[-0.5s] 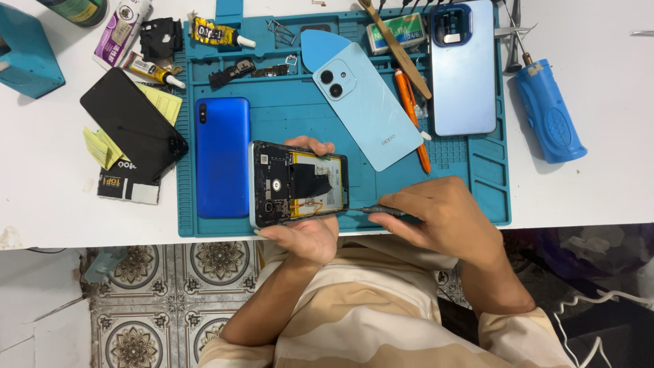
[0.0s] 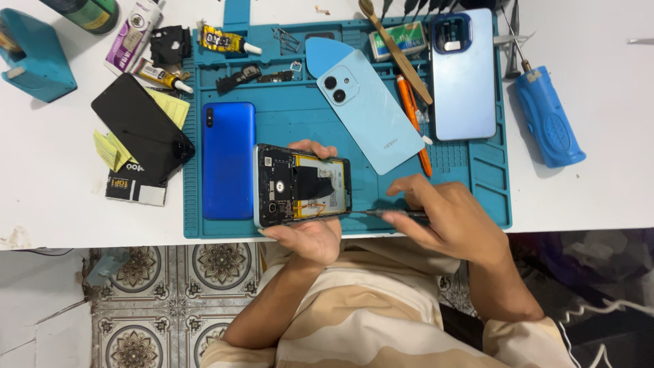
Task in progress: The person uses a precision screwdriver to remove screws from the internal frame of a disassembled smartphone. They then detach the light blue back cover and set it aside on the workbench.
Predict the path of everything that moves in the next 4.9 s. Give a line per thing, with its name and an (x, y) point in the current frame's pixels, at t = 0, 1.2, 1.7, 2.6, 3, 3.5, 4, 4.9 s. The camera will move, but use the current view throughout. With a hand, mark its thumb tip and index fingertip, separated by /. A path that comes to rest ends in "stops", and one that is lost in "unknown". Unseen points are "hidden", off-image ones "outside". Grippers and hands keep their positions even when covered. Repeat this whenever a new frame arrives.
black precision screwdriver: (401, 214) (408, 210) (400, 213) (400, 213) (402, 211) (408, 221) (412, 190) (421, 193)
left hand: (263, 239)/(294, 148) (259, 240)/(296, 152) (259, 243)/(284, 149) (258, 241)/(292, 152) (258, 240)/(288, 152) (243, 239)/(284, 151) (236, 206)/(321, 152) (233, 219)/(301, 149)
right hand: (385, 219)/(394, 189) (415, 218)/(397, 186) (390, 227)/(393, 202) (388, 223)/(392, 206) (391, 221)/(396, 205) (395, 232)/(404, 214) (398, 197)/(410, 181) (413, 197)/(422, 183)

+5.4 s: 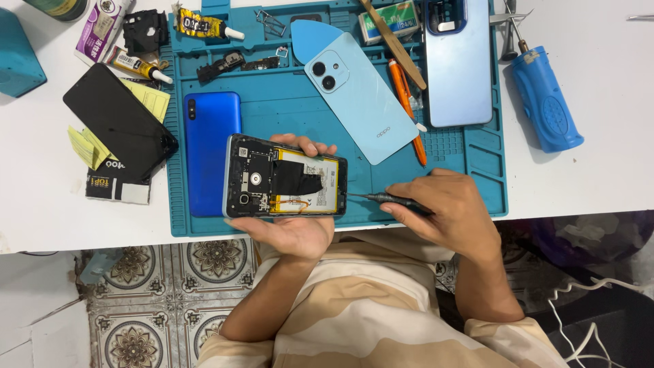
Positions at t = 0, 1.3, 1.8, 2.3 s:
left hand: (224, 226)/(283, 144) (249, 240)/(294, 147) stops
right hand: (384, 211)/(390, 193) (384, 205)/(402, 159) (388, 208)/(395, 185) (387, 211)/(394, 187)

